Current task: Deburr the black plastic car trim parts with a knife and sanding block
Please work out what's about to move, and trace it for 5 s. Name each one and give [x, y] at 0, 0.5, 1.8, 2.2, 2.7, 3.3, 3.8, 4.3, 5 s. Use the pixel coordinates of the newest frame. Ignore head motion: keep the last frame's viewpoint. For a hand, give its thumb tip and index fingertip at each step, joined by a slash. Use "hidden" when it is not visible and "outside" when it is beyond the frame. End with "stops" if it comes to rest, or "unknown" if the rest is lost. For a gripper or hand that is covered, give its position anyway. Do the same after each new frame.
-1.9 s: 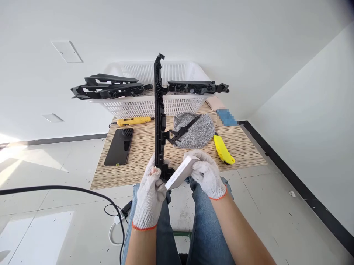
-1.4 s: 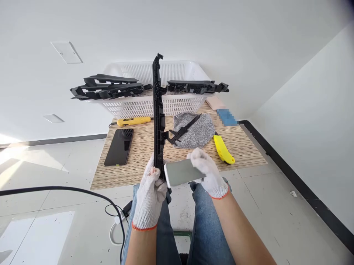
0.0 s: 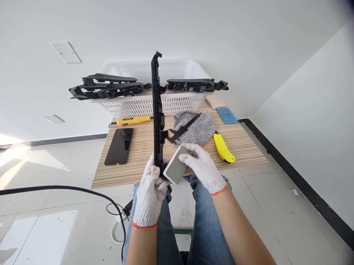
gray and white sanding block: [177, 165] [175, 166] [176, 155] [178, 154] [184, 143] [181, 166] [179, 163] [178, 185] [192, 142]
right hand: [175, 162]/[176, 152] [174, 162]/[176, 152] [177, 153]/[179, 147] [183, 149]/[186, 140] [186, 150]/[187, 146] [177, 161]/[176, 151] [180, 163]/[176, 149] [179, 168]/[174, 157] [198, 145]/[201, 137]

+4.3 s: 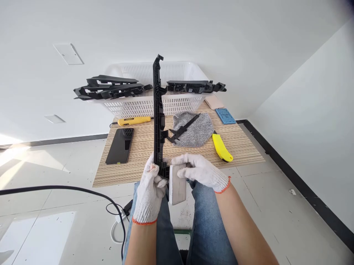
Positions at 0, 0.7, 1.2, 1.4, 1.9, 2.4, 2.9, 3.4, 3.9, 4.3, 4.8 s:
long black plastic trim part: [158, 119] [158, 118] [158, 118] [158, 118] [158, 118] [159, 118] [159, 118] [158, 120] [159, 123] [162, 128] [161, 131]
gray and white sanding block: [178, 183] [191, 142] [197, 170] [192, 174] [179, 164] [180, 166] [181, 166] [200, 114] stops
left hand: [158, 164]/[155, 154] [158, 164]/[158, 152] [158, 163]/[156, 152] [159, 164]/[156, 152] [158, 164]/[155, 154] [159, 165]/[154, 154] [159, 164]/[156, 154] [159, 164]/[157, 153] [162, 162]/[160, 155] [168, 162]/[164, 163] [162, 167]/[159, 164]
right hand: [179, 166]/[174, 156] [197, 144]/[200, 136] [193, 150]/[192, 154] [184, 152]/[185, 156] [181, 162]/[178, 146] [182, 164]/[178, 147] [182, 166]/[179, 149] [187, 161]/[176, 164] [187, 154]/[178, 155] [181, 155]/[176, 158] [183, 158]/[175, 160]

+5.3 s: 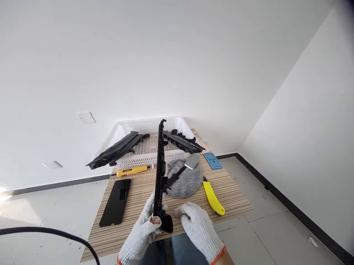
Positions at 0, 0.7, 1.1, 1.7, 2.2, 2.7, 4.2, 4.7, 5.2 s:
long black plastic trim part: [160, 174] [159, 171] [159, 173] [158, 171] [159, 173] [151, 168] [143, 166] [144, 166] [150, 164]
gray and white sanding block: [192, 161] [190, 160] [192, 161] [181, 196] [175, 210] [164, 220] [170, 203] [167, 220] [170, 216]
left hand: [160, 216]/[158, 191] [158, 212]/[160, 195] [159, 213]/[160, 197] [158, 210]/[160, 202] [156, 205]/[159, 208] [156, 201]/[154, 205] [155, 204]/[153, 197] [157, 203]/[155, 197] [161, 203]/[156, 203]
right hand: [187, 216]/[176, 216] [188, 171]/[184, 166] [188, 169]/[186, 169] [188, 185]/[187, 182] [178, 191]/[176, 190] [166, 204]/[166, 194] [174, 199]/[174, 189] [171, 204]/[171, 195] [174, 203]/[173, 192]

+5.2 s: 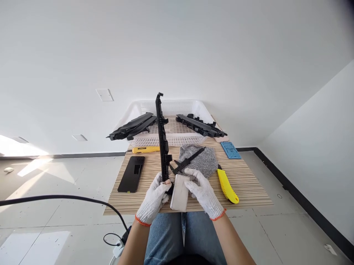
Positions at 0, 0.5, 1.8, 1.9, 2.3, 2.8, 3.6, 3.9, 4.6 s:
long black plastic trim part: [163, 143] [163, 143] [164, 143] [164, 144] [164, 143] [164, 144] [164, 153] [169, 153] [170, 151]
gray and white sanding block: [180, 193] [180, 196] [183, 195] [182, 195] [183, 195] [182, 195] [189, 199] [186, 202] [182, 205]
left hand: [172, 180]/[167, 180] [173, 181]/[170, 181] [172, 181]/[171, 181] [172, 181]/[171, 181] [172, 181]/[171, 181] [172, 181]/[170, 181] [174, 193]/[175, 182] [173, 192]/[170, 189] [173, 191]/[170, 185]
right hand: [184, 182]/[184, 172] [187, 183]/[183, 179] [187, 179]/[185, 181] [188, 179]/[185, 181] [187, 179]/[185, 180] [188, 179]/[185, 181] [189, 178]/[187, 182] [187, 180]/[184, 184] [193, 176]/[182, 185]

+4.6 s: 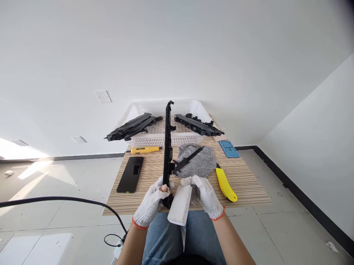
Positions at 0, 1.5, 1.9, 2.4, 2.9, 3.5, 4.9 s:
gray and white sanding block: [180, 205] [180, 203] [180, 209] [177, 205] [180, 193] [178, 202] [179, 199]
left hand: [171, 190]/[169, 185] [171, 190]/[171, 184] [172, 190]/[171, 183] [172, 190]/[172, 182] [172, 190]/[168, 189] [173, 188]/[172, 184] [171, 186]/[171, 177]
right hand: [191, 176]/[180, 185] [183, 180]/[183, 184] [179, 186]/[179, 179] [182, 184]/[182, 179] [186, 183]/[187, 177] [186, 187]/[187, 178] [184, 186]/[185, 181]

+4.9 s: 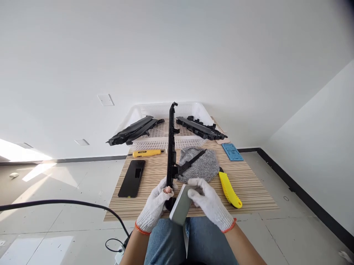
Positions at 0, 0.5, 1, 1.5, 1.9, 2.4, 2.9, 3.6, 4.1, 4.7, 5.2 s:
gray and white sanding block: [181, 205] [181, 211] [185, 193] [180, 203] [184, 192] [178, 209] [178, 207] [179, 208] [189, 197] [183, 192] [189, 195]
right hand: [187, 191]/[187, 185] [186, 191]/[190, 190] [190, 185]/[194, 185] [185, 188]/[189, 186] [190, 182]/[195, 182] [184, 189]/[189, 189] [184, 187]/[189, 189] [184, 191]/[190, 190] [197, 185]/[205, 186] [189, 188]/[189, 183] [193, 185]/[190, 180]

